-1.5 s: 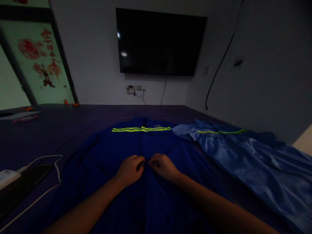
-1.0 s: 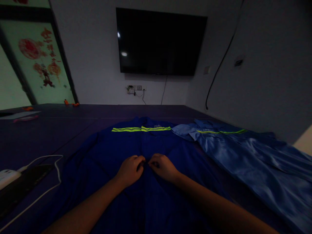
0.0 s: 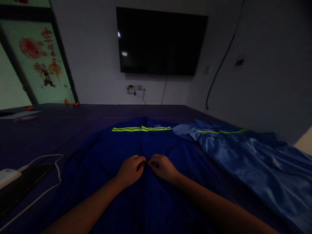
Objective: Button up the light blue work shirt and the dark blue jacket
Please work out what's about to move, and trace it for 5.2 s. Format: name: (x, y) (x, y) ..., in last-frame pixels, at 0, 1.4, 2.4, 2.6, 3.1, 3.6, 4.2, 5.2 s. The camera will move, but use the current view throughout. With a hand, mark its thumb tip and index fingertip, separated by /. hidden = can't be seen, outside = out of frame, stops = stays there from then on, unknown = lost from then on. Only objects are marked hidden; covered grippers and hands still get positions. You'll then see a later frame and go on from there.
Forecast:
dark blue jacket with neon stripes: (145, 170) (145, 171) (145, 170) (145, 171) (144, 173) (145, 179) (146, 182) (147, 183)
left hand: (143, 165)/(147, 164) (142, 166)/(146, 168) (143, 167)/(146, 168) (143, 166)/(146, 167) (142, 171)/(140, 172) (144, 202)/(142, 192) (146, 194)/(144, 194) (142, 192)/(147, 187)
right hand: (151, 165)/(147, 166) (151, 164)/(145, 163) (151, 164)/(146, 163) (151, 164)/(147, 163) (145, 176)/(148, 177) (143, 207)/(151, 186) (149, 212)/(145, 191) (160, 187)/(154, 172)

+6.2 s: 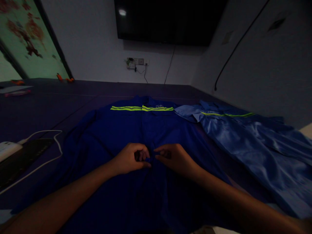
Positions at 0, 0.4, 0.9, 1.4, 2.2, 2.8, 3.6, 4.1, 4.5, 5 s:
left hand: (152, 168)/(148, 160) (150, 165)/(150, 161) (149, 165)/(148, 161) (145, 163)/(146, 163) (146, 167)/(146, 165) (146, 166)/(148, 164) (144, 163)/(152, 163) stops
right hand: (156, 157)/(153, 152) (156, 151)/(152, 145) (153, 154)/(153, 154) (150, 162)/(157, 167) (151, 168)/(152, 167) (151, 168)/(154, 166) (151, 167)/(153, 166) (151, 163)/(153, 167) (154, 165)/(153, 164) (153, 165)/(153, 164)

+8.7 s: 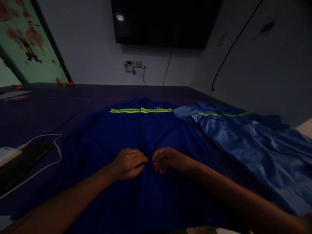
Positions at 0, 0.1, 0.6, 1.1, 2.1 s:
right hand: (153, 165)/(153, 163) (153, 166)/(153, 163) (152, 165)/(153, 164) (150, 159)/(152, 164) (150, 160)/(153, 164)

